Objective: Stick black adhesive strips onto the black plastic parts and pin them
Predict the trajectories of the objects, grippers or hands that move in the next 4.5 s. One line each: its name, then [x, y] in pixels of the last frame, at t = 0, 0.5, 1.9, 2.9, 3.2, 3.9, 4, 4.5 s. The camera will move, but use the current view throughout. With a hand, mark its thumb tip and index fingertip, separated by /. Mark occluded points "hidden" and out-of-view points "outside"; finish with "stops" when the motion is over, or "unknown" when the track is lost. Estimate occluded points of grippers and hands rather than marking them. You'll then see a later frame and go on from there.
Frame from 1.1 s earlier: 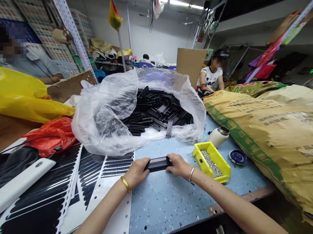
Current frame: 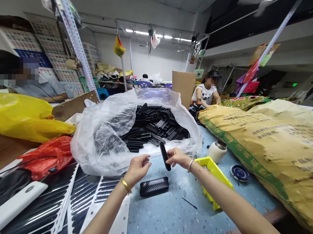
black perforated plastic part: [165, 157] [151, 169] hidden [150, 177] stops
black perforated plastic part: hidden hidden [151, 137] [148, 163] [149, 163] [154, 172] stops
black perforated plastic part: hidden hidden [166, 147] [160, 160] [159, 160] [163, 161] [166, 161] [163, 160]
left hand: [151, 163]/[151, 157] [149, 167]/[149, 165] [153, 142]/[152, 145] [140, 169]/[147, 165] [140, 169]/[147, 163] [141, 173]/[147, 169] [142, 171]/[147, 168] [150, 167]/[153, 166]
right hand: [168, 163]/[164, 161] [161, 174]/[160, 167] [171, 150]/[171, 152] [164, 163]/[162, 157] [160, 157]/[162, 161] [171, 164]/[165, 162] [174, 159]/[170, 156] [171, 165]/[168, 164]

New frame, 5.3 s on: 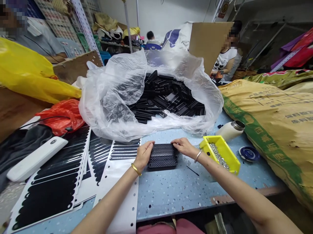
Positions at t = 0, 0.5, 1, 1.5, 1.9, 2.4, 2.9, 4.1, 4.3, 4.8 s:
black perforated plastic part: [162, 165] [167, 173] [168, 176] [165, 175] stops
black perforated plastic part: [162, 160] [164, 164] [167, 168] stops
black perforated plastic part: [162, 155] [168, 162] [169, 164] [165, 163] stops
black perforated plastic part: [162, 150] [165, 154] [167, 157] [165, 157] stops
black perforated plastic part: [162, 146] [165, 150] [167, 153] [165, 152] [165, 152] [165, 152] [165, 152] [165, 152] [165, 152] [161, 153]
thin black pin tool: [193, 170] [193, 170] [191, 170] [190, 169] [190, 167] [195, 165] [198, 161] stops
pinch of small metal eyelets: hidden hidden hidden hidden hidden hidden [223, 157] [219, 147] [190, 158] [164, 159]
white sheet of black adhesive strips: [121, 177] [121, 177] [121, 177] [120, 182] [122, 192] [119, 196] [122, 176] stops
left hand: [153, 143]/[157, 143] [153, 148]/[155, 144] [155, 150]/[157, 147] [137, 174]/[143, 163] [119, 213]/[124, 195] [104, 218]/[104, 203] [175, 186]/[175, 177] [154, 154]/[151, 153] [155, 158]/[155, 154] [156, 161]/[160, 155]
right hand: [174, 145]/[169, 145] [180, 156]/[173, 151] [180, 160]/[174, 156] [193, 165]/[192, 168] [189, 166]/[188, 165] [194, 166]/[191, 164] [227, 158]/[222, 157] [220, 149]/[218, 150] [190, 159]/[188, 159] [165, 161]/[162, 158]

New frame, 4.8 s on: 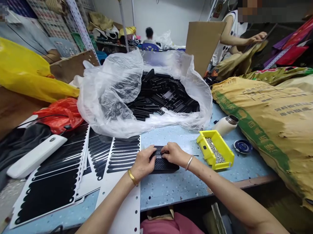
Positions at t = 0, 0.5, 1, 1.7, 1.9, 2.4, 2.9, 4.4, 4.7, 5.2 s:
black perforated plastic part: [159, 148] [159, 147] [161, 147] [167, 147] [164, 143] [162, 142] [162, 142] [166, 145] [165, 146] [164, 146]
left hand: [154, 155]/[158, 150] [152, 149]/[154, 144] [156, 146]/[160, 145] [160, 148]/[163, 151] [155, 144]/[157, 147] [151, 145]/[155, 144] [153, 153]/[160, 153] [147, 147]/[148, 149] [147, 150]/[152, 148] [148, 154]/[156, 154]
right hand: [163, 155]/[160, 153] [166, 148]/[164, 151] [163, 150]/[163, 149] [174, 148]/[174, 147] [172, 144]/[170, 140] [177, 150]/[171, 152] [178, 152]/[172, 156] [175, 148]/[174, 148] [175, 148]/[175, 146] [169, 155]/[170, 160]

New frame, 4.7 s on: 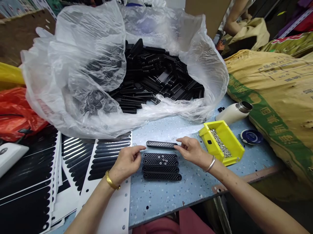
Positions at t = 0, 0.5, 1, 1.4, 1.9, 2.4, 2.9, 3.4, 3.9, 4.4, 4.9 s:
black perforated plastic part: [162, 177] [162, 177] [162, 177] [162, 177] [162, 177] [162, 177] [162, 177] [162, 177] [162, 177] [163, 184] [162, 181]
black perforated plastic part: [161, 170] [161, 170] [161, 170] [161, 170] [161, 170] [161, 170] [161, 170] [161, 170] [161, 170] [162, 177] [161, 175]
black perforated plastic part: [161, 162] [161, 162] [159, 166] [159, 168] [161, 169] [160, 165] [160, 166] [160, 166] [160, 166] [161, 167] [160, 169]
black perforated plastic part: [160, 157] [157, 159] [157, 158] [158, 159] [158, 161] [158, 159] [160, 160] [160, 160] [160, 160] [161, 162] [159, 169]
black perforated plastic part: [162, 144] [161, 145] [161, 145] [161, 145] [161, 145] [161, 145] [161, 146] [158, 154] [159, 155] [160, 155] [157, 158]
left hand: [140, 154]/[147, 149] [142, 158]/[152, 156] [140, 160]/[150, 161] [141, 159]/[150, 161] [141, 160]/[151, 161] [141, 159]/[150, 157] [138, 156]/[144, 155] [139, 156]/[147, 154] [135, 161]/[141, 154] [137, 165]/[143, 157] [150, 159]/[150, 160]
right hand: [175, 147]/[174, 144] [168, 157]/[169, 162] [166, 157]/[165, 160] [166, 159]/[166, 162] [168, 159]/[172, 164] [168, 155]/[172, 163] [172, 144]/[170, 143] [170, 152]/[167, 155] [183, 161]/[176, 156] [182, 161]/[177, 160] [164, 161]/[163, 163]

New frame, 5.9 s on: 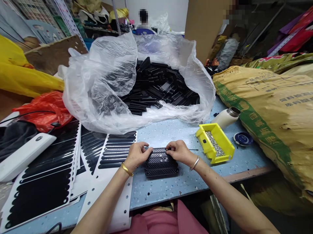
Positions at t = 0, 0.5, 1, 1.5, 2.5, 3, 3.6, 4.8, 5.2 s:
left hand: [153, 147]/[150, 147] [151, 145]/[150, 149] [151, 145]/[150, 149] [150, 144]/[148, 154] [152, 149]/[151, 151] [152, 150]/[149, 150] [153, 150]/[155, 148] [145, 153]/[144, 153] [149, 153]/[148, 157]
right hand: [167, 152]/[165, 151] [168, 148]/[166, 150] [167, 149]/[170, 150] [173, 150]/[173, 149] [173, 150]/[173, 150] [173, 150]/[174, 150] [174, 148]/[173, 145] [175, 150]/[173, 151] [170, 153]/[177, 158]

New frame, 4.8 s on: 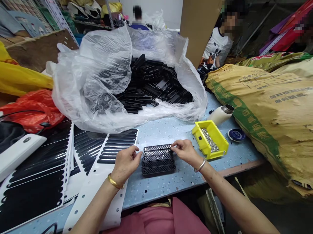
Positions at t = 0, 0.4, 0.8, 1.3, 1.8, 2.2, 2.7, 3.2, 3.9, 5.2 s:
left hand: [141, 151]/[140, 152] [146, 151]/[144, 155] [145, 151]/[143, 158] [145, 152]/[144, 157] [145, 153]/[143, 159] [145, 152]/[143, 159] [145, 153]/[143, 159] [145, 153]/[144, 158] [152, 154]/[154, 155] [149, 152]/[144, 156]
right hand: [171, 148]/[170, 149] [166, 151]/[173, 155] stops

